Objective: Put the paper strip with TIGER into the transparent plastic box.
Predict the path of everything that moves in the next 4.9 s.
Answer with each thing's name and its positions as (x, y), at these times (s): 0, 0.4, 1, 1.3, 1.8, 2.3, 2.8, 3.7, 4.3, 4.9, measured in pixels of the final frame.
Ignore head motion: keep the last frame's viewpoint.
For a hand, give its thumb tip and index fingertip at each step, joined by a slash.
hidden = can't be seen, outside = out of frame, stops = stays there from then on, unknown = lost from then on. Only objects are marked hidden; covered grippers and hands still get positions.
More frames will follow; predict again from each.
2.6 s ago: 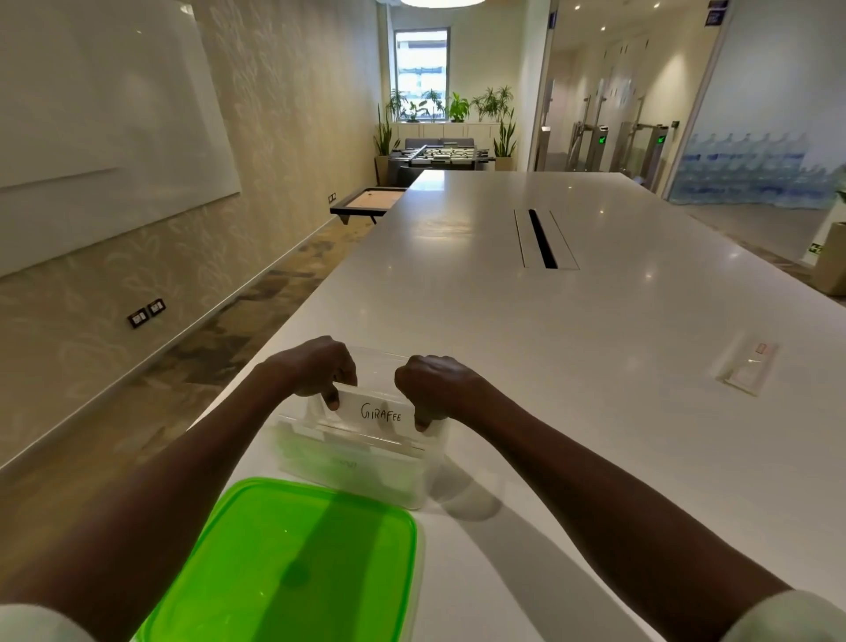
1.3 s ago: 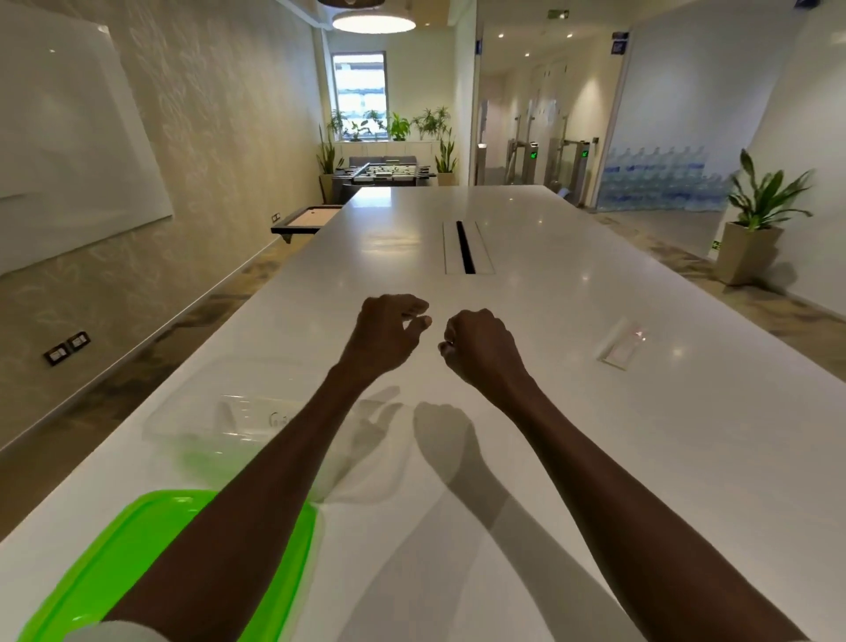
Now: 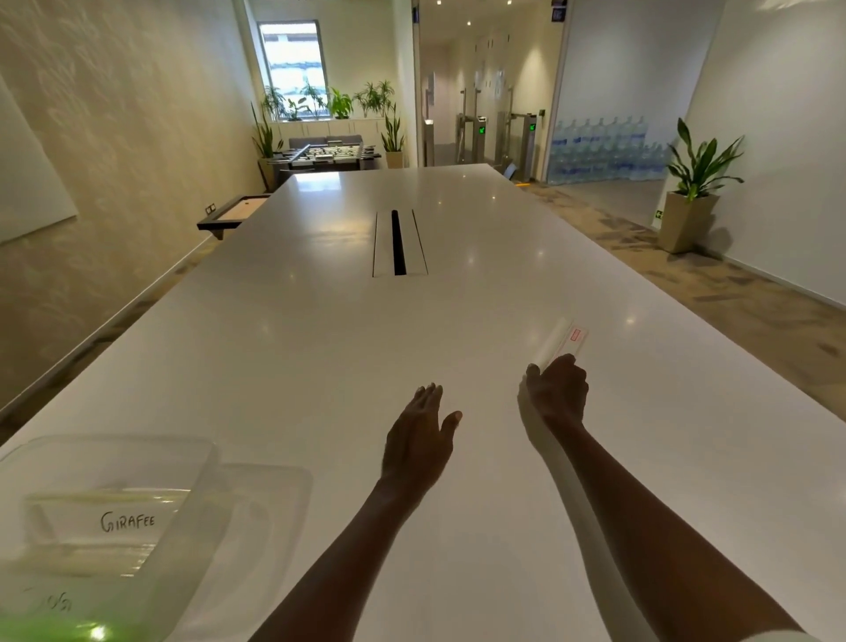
TIGER paper strip in clear holder: (566, 347) (567, 348) (539, 349) (494, 378) (472, 422) (479, 433) (474, 434) (475, 435) (367, 402) (47, 457)
left hand: (453, 410)/(434, 382) (453, 417)/(442, 401) (453, 420)/(444, 404) (427, 372)/(413, 358) (408, 390)/(407, 414) (415, 409)/(394, 445) (429, 421)/(418, 386) (423, 439)/(433, 409) (304, 407)/(325, 371) outside/(30, 411)
right hand: (534, 366)/(558, 370) (544, 366)/(552, 376) (547, 373)/(541, 390) (530, 386)/(526, 396) (532, 402)/(533, 416) (537, 404)/(553, 423) (516, 423)/(519, 386) (540, 443)/(518, 425) (440, 404)/(432, 372) (154, 443)/(163, 395)

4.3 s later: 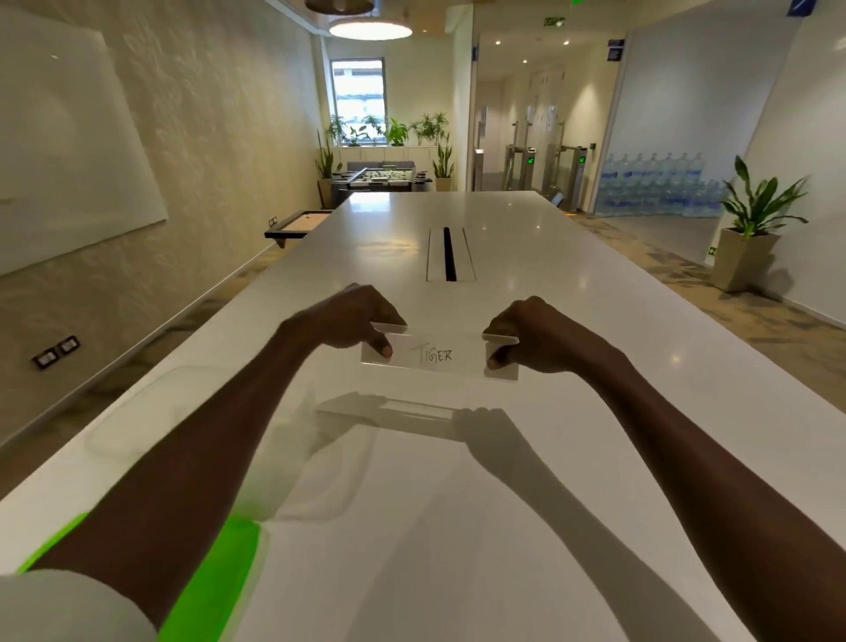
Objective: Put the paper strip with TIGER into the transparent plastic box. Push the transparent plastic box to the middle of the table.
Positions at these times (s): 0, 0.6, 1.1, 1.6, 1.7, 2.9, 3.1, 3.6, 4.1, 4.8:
TIGER paper strip in clear holder: (438, 353) (223, 357) (205, 396) (218, 427) (218, 430) (216, 436) (216, 436) (216, 436) (237, 412) (417, 392)
transparent plastic box: (216, 444) (216, 444) (216, 444) (216, 444) (216, 444) (216, 442) (203, 446) (201, 446) (221, 425) (417, 403)
left hand: (386, 356)/(402, 333) (178, 361)/(205, 332) (159, 398)/(189, 372) (178, 426)/(205, 400) (175, 434)/(204, 407) (131, 387)/(144, 386) (132, 389)/(141, 397) (136, 392)/(140, 397) (153, 366)/(159, 375) (338, 357)/(335, 361)
right hand: (494, 362)/(488, 340) (289, 360)/(293, 331) (263, 404)/(270, 377) (278, 426)/(279, 404) (283, 421)/(280, 407) (312, 391)/(337, 407) (297, 403)/(319, 423) (285, 416)/(305, 428) (313, 389)/(323, 402) (505, 363)/(505, 379)

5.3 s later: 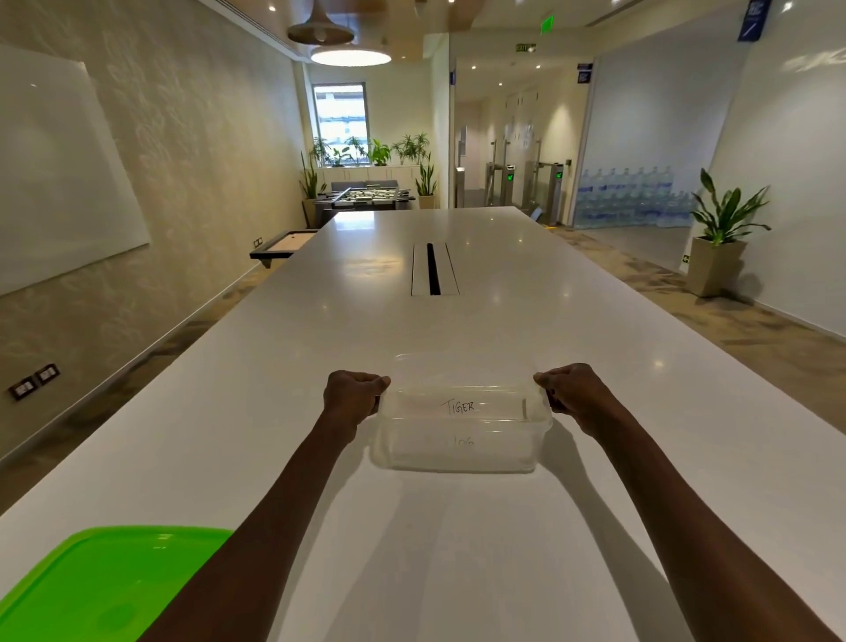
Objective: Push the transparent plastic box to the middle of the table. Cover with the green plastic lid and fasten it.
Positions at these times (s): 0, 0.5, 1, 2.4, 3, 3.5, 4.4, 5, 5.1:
green plastic lid: (114, 612) (114, 612) (114, 612) (107, 614) (229, 419) (330, 334) (453, 349) (469, 376) (468, 378)
left hand: (389, 380)/(383, 384) (389, 381)/(385, 384) (314, 384)/(317, 384) (82, 520)/(75, 509) (154, 338)/(138, 323) (210, 313)/(227, 328) (369, 375)/(372, 361) (390, 390)/(390, 387) (390, 391)/(389, 391)
right hand: (537, 379)/(537, 390) (538, 375)/(538, 387) (456, 318)/(460, 310) (237, 557)/(260, 551) (323, 411)/(326, 406) (414, 331)/(410, 321) (531, 358)/(542, 330) (536, 388)/(544, 366) (534, 389)/(541, 369)

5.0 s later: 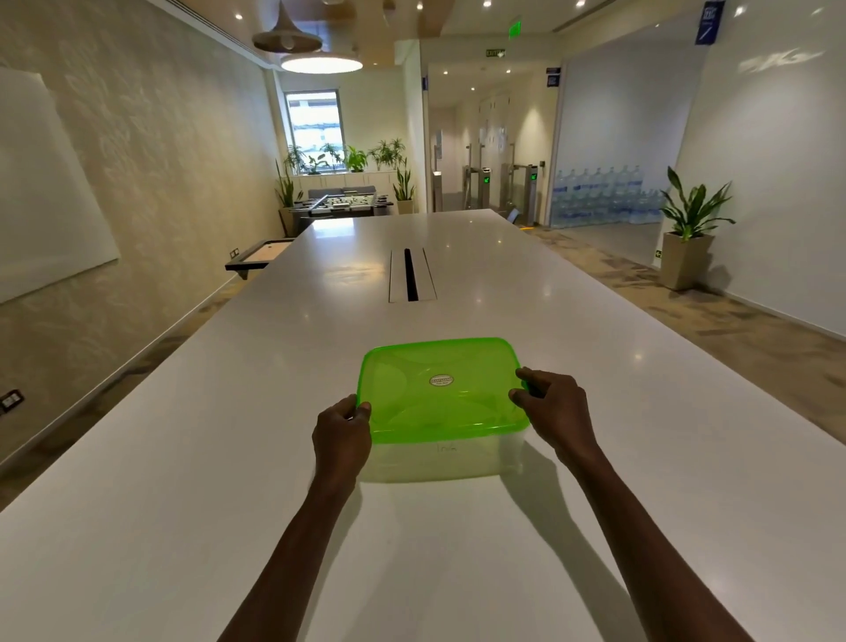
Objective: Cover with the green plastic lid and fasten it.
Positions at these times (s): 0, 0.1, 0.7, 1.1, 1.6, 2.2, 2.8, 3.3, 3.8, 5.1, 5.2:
left hand: (364, 403)/(365, 399) (364, 403)/(364, 404) (371, 411)/(375, 419) (374, 418)/(366, 419) (391, 396)/(351, 388) (502, 384)/(493, 360) (507, 385)/(489, 363) (432, 372)/(408, 357) (411, 372)/(361, 360) stops
right hand: (511, 393)/(518, 370) (509, 394)/(516, 373) (515, 402)/(522, 407) (516, 401)/(522, 404) (516, 383)/(528, 404) (491, 360)/(502, 365) (492, 363)/(498, 366) (466, 355)/(457, 359) (373, 357)/(397, 372) (382, 362)/(389, 362) (382, 362)/(391, 362)

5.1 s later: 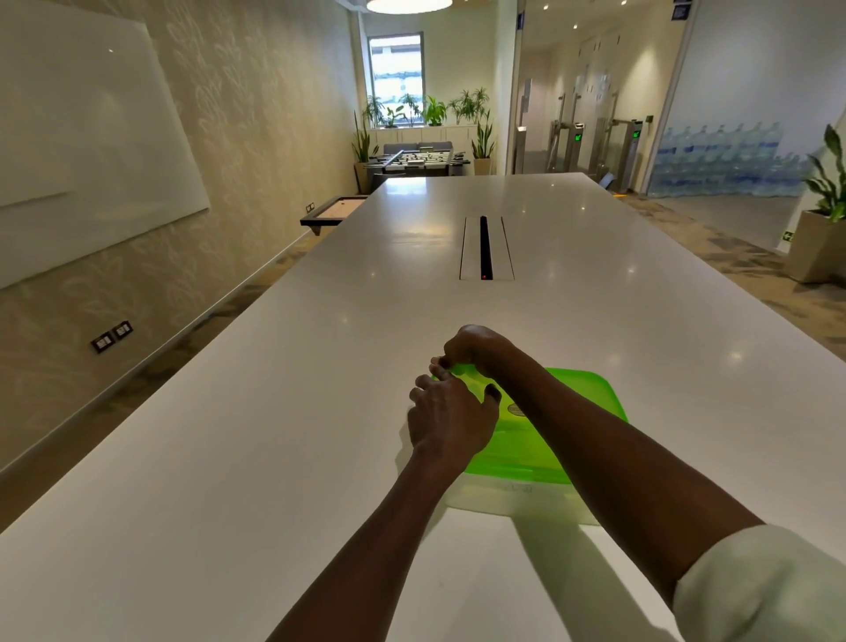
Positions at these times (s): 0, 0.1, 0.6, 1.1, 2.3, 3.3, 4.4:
left hand: (492, 386)/(427, 358) (491, 386)/(428, 358) (444, 401)/(434, 392) (430, 440)/(425, 444) (491, 435)/(489, 411) (618, 458)/(612, 416) (606, 395)/(585, 357)
right hand: (450, 360)/(459, 363) (450, 359)/(461, 363) (451, 387)/(450, 382) (445, 476)/(440, 459) (595, 464)/(599, 460) (627, 470)/(625, 476) (583, 370)/(586, 381)

